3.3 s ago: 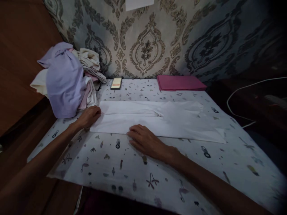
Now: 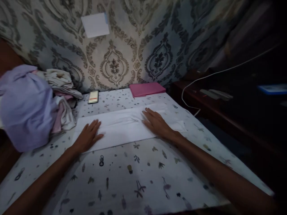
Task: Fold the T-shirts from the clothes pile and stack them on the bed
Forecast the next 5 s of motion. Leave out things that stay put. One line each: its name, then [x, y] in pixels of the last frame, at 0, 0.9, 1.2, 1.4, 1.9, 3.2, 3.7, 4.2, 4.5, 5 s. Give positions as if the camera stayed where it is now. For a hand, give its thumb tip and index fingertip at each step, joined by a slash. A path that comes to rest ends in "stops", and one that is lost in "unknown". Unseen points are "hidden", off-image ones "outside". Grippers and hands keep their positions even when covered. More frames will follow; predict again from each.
white T-shirt: [128, 126] [134, 124] [134, 124] [132, 124] [134, 123] [143, 120] [144, 121] stops
left hand: [100, 133]/[100, 122] [84, 120]/[86, 115] [83, 120]/[84, 117] [83, 120]/[81, 119] [102, 104]/[102, 101] [127, 125]/[129, 117] [132, 130]/[131, 119] [116, 122]/[115, 114] [107, 112]/[107, 112] [108, 110]/[108, 111]
right hand: [145, 121]/[143, 113] [116, 127]/[117, 120] [75, 153]/[75, 149] [77, 149]/[73, 147] [104, 135]/[103, 136] [138, 128]/[134, 128] [133, 121]/[130, 114] [122, 118]/[121, 113] stops

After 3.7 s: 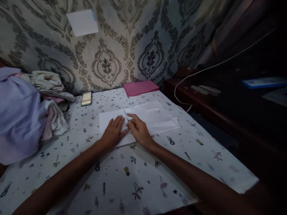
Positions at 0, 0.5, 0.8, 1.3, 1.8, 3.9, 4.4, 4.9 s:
white T-shirt: [138, 121] [139, 122] [139, 122] [139, 122] [138, 122] [145, 113] [151, 112] [156, 114]
left hand: [126, 131]/[126, 120] [110, 123]/[109, 115] [101, 113]/[101, 114] [102, 112]/[101, 112] [98, 121]/[99, 120] [141, 101]/[133, 101] [161, 111]/[157, 105] [170, 112]/[165, 105]
right hand: [127, 122]/[124, 114] [116, 119]/[115, 114] [115, 120]/[116, 113] [115, 120]/[116, 113] [114, 120]/[113, 115] unknown

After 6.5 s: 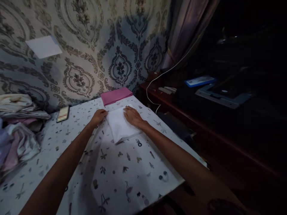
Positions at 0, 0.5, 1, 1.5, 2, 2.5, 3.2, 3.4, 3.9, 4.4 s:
white T-shirt: [123, 124] [124, 124] [123, 125] [122, 123] [122, 123] [124, 124] [113, 132] [105, 142] [106, 144] [110, 140]
right hand: [125, 113]/[123, 111] [119, 118]/[121, 111] [120, 119]/[121, 113] [115, 120]/[114, 116] [117, 118]/[116, 115] [124, 115]/[123, 111] [131, 122]/[128, 114] [115, 126]/[113, 124] [95, 125]/[96, 120] [108, 119]/[107, 116]

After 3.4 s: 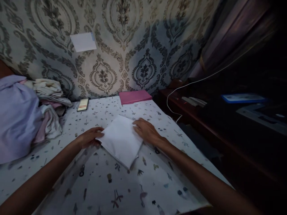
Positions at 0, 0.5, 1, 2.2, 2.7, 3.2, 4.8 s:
white T-shirt: [122, 140] [120, 142] [125, 139] [120, 137] [121, 140] [124, 134] [134, 95]
left hand: [107, 135]/[105, 131] [102, 137]/[100, 139] [114, 143]/[114, 132] [94, 142]/[97, 137] [104, 135]/[101, 136] [113, 134]/[110, 127] [127, 97]/[126, 93]
right hand: [134, 127]/[131, 124] [113, 121]/[113, 116] [126, 118]/[125, 115] [115, 149]/[115, 152] [130, 127]/[132, 122] [134, 123]/[132, 122] [129, 93]/[129, 90]

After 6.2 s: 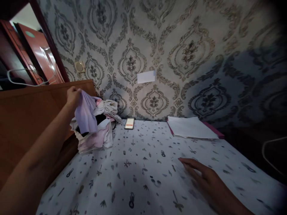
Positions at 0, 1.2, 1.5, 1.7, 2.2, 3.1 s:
lavender Adidas T-shirt: [86, 112] [145, 189] [169, 176] [169, 192] [157, 188] [151, 173]
left hand: [81, 90]/[84, 92] [121, 158]/[122, 156] [101, 136]/[101, 133] [100, 153]/[100, 150] [100, 166]/[98, 165] [110, 147]/[109, 149]
right hand: [183, 165]/[178, 162] [167, 201]/[167, 208] unknown

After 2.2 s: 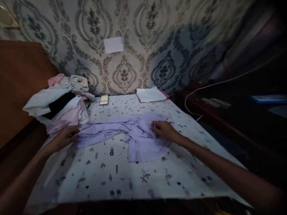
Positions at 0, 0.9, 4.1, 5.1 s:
lavender Adidas T-shirt: [130, 134] [125, 128] [124, 147] [138, 141]
left hand: [80, 137]/[78, 138] [88, 122]/[87, 124] [139, 119]/[139, 121] [166, 107]/[169, 107]
right hand: [152, 125]/[152, 128] [152, 147]/[149, 149] [193, 156]/[191, 154] [195, 137]/[205, 143]

